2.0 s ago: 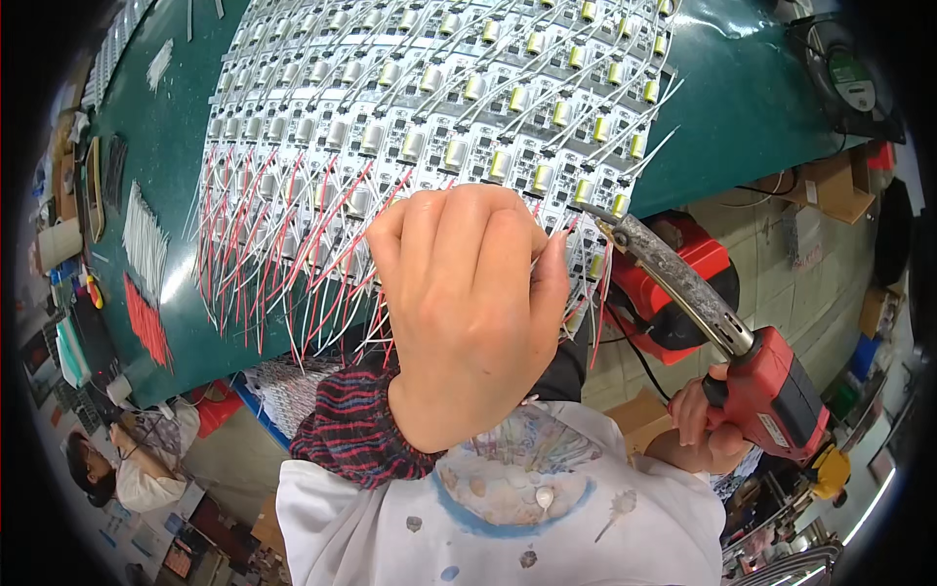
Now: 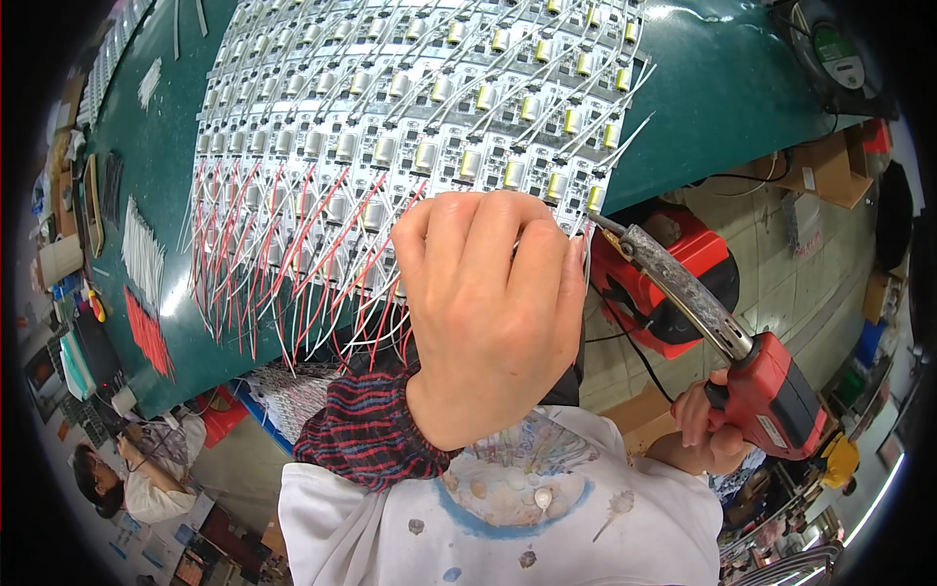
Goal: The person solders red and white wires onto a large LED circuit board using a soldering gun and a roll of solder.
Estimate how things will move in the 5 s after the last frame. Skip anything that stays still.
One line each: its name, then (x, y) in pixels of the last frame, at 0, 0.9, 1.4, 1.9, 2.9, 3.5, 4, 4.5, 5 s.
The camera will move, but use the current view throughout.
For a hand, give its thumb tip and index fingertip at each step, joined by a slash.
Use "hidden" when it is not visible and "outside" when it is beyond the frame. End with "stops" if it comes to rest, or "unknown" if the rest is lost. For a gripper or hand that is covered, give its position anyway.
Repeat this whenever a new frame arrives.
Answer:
red soldering gun: (758, 375) (790, 296) (808, 249) (800, 219) (355, 66) (383, 48) (354, 77) (353, 85) (354, 68)
small bunch of black wires: hidden hidden hidden (105, 182) (217, 203) (206, 197) (205, 182) stops
right hand: (728, 461)/(713, 356) (748, 393)/(748, 275) (742, 370)/(751, 219) (735, 342)/(729, 170) (306, 222)/(409, 119) (335, 225)/(425, 118) (294, 231)/(409, 136) (307, 221)/(408, 153) (302, 225)/(408, 131)

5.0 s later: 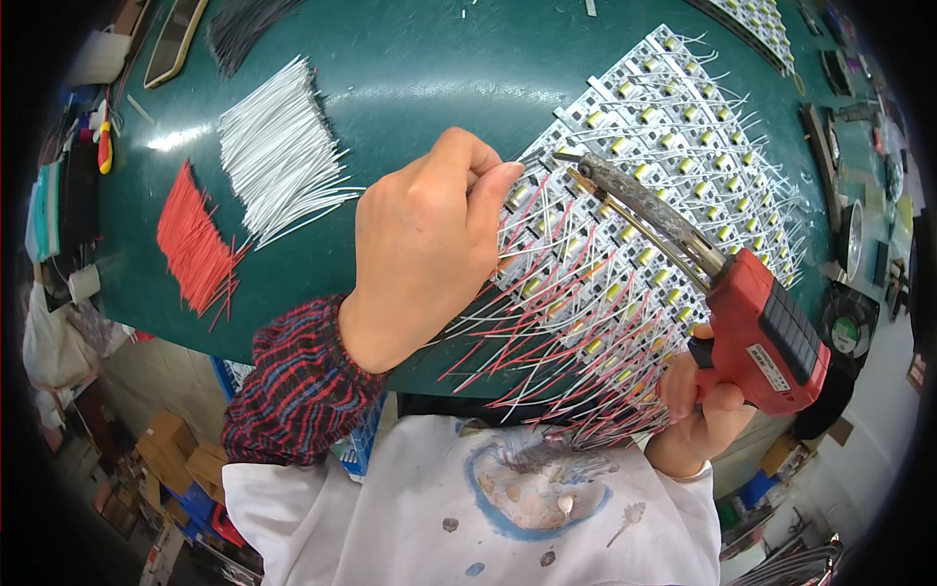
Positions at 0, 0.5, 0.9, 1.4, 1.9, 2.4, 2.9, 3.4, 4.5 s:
red soldering gun: (744, 296) (770, 328) (753, 333) (732, 318) (734, 320) (755, 332) (759, 350) (738, 339) (759, 350)
small bunch of black wires: (512, 167) (443, 114) (534, 196) (523, 208) (523, 206) (500, 193) (538, 237) (536, 240) (434, 287)
left hand: (507, 172)/(482, 181) (464, 146)/(442, 155) (534, 195)/(512, 204) (537, 201)/(513, 209) (533, 202)/(512, 207) (497, 178)/(478, 193) (552, 236)/(537, 242) (550, 231)/(535, 235) (496, 280)/(481, 277)
right hand: (735, 399)/(709, 316) (751, 422)/(729, 327) (741, 427)/(719, 337) (717, 406)/(707, 339) (714, 409)/(713, 336) (738, 426)/(722, 337) (748, 439)/(728, 346) (714, 427)/(723, 341) (746, 429)/(735, 353)

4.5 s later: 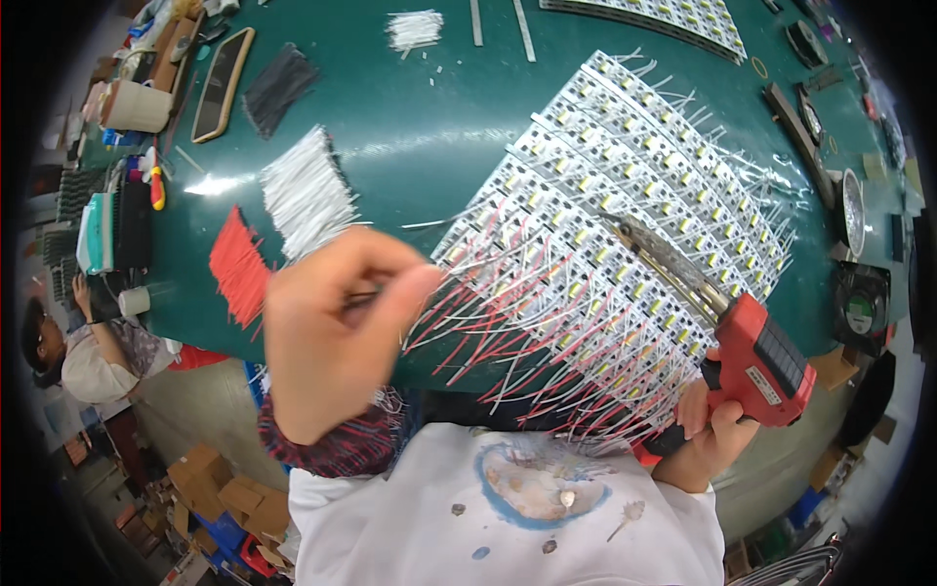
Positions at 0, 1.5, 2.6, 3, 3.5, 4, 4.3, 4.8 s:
red soldering gun: (744, 333) (741, 361) (730, 374) (727, 373) (728, 374) (747, 381) (744, 382) (750, 389)
small bunch of black wires: (403, 284) (509, 262) (545, 295) (543, 297) (546, 297) (467, 276) (470, 281) (574, 305)
left hand: (448, 278)/(438, 276) (507, 248)/(502, 252) (552, 287)/(545, 293) (554, 287)/(544, 295) (554, 285)/(544, 290) (442, 278)/(453, 278) (450, 298)/(457, 291) (537, 303)/(543, 298)
right hand: (737, 414)/(725, 343) (726, 439)/(719, 367) (704, 442)/(707, 377) (714, 440)/(704, 381) (717, 445)/(708, 376) (729, 450)/(716, 381) stops

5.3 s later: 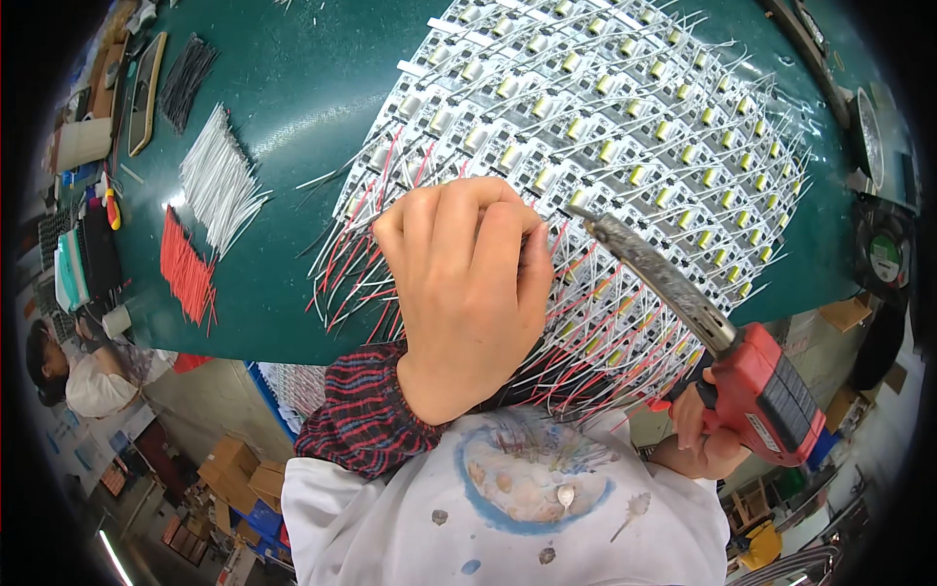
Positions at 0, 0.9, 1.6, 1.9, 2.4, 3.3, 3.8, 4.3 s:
red soldering gun: (750, 363) (761, 364) (748, 353) (732, 344) (692, 319) (747, 343) (754, 389) (742, 394)
small bunch of black wires: hidden hidden hidden hidden (193, 57) (288, 63) (493, 222) (544, 245)
left hand: (526, 235)/(528, 226) (511, 235)/(513, 233) (197, 101)/(194, 84) (203, 91)/(197, 92) (178, 83)/(182, 76) (275, 87)/(268, 89) (490, 246)/(477, 245) (538, 252)/(525, 270)
right hand: (725, 464)/(716, 357) (743, 445)/(728, 353) (730, 394)/(735, 303) (693, 406)/(702, 328) (656, 379)/(669, 348) (700, 397)/(716, 341) (707, 448)/(722, 362) (698, 470)/(707, 371)

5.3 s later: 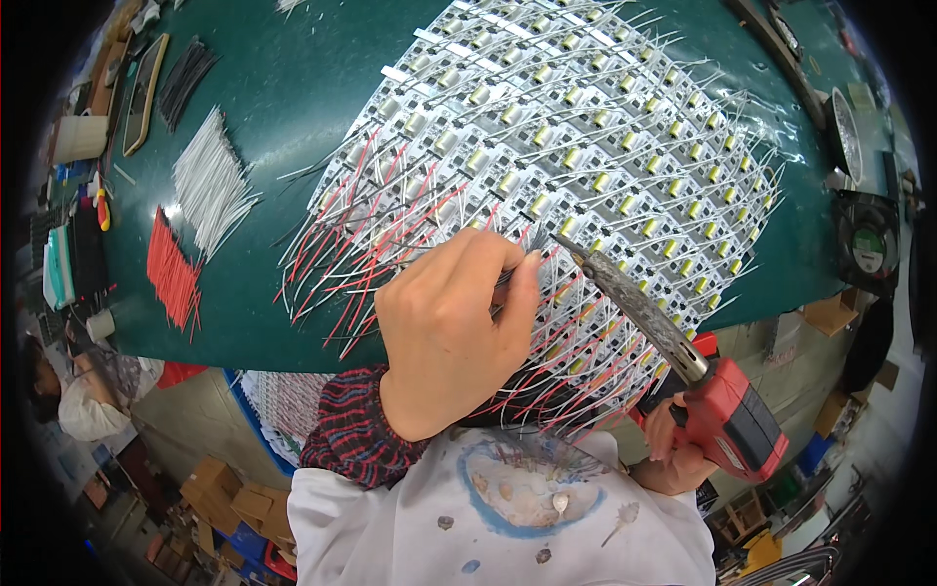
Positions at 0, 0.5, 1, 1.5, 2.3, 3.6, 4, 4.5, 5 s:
red soldering gun: (716, 393) (745, 402) (717, 396) (725, 404) (747, 424) (731, 418) (720, 409) (724, 410) (743, 424)
small bunch of black wires: (533, 248) (543, 294) (560, 275) (557, 272) (591, 295) (587, 289) (587, 282) (585, 280) (577, 293)
left hand: (522, 263)/(509, 269) (530, 291)/(522, 289) (543, 278)/(536, 284) (549, 284)/(536, 291) (573, 298)/(571, 305) (575, 294)/(565, 308) (573, 290)/(565, 300) (572, 288)/(561, 300) (565, 298)/(552, 311)
right hand: (683, 451)/(677, 412) (707, 480)/(700, 384) (690, 467)/(679, 423) (691, 485)/(687, 397) (719, 493)/(711, 411) (699, 491)/(685, 406) (693, 488)/(685, 404) (694, 477)/(688, 402) (697, 491)/(711, 406)

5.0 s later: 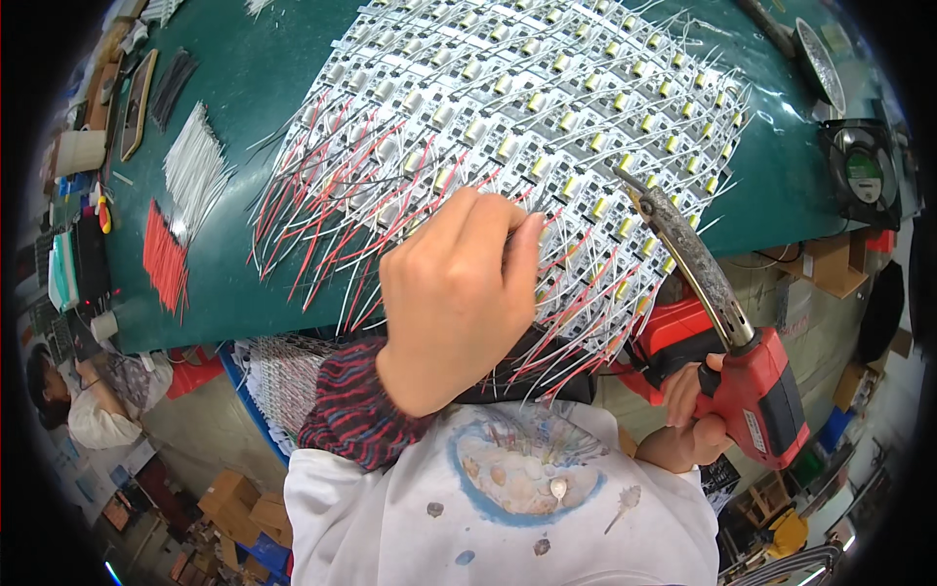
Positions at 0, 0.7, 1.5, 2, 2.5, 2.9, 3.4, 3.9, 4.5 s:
red soldering gun: (751, 368) (731, 385) (728, 373) (738, 374) (757, 395) (736, 392) (739, 390) (753, 393) hidden
small bunch of black wires: (536, 218) (582, 223) (579, 222) (577, 221) (612, 256) (601, 248) (604, 245) (608, 251) (625, 272)
left hand: (525, 225)/(510, 237) (563, 236)/(560, 247) unknown
right hand: (706, 450)/(713, 351) (712, 472)/(693, 394) (715, 447)/(701, 355) (710, 461)/(700, 364) (729, 462)/(716, 369) (719, 463)/(712, 372) (707, 479)/(694, 396) (723, 458)/(714, 371) unknown

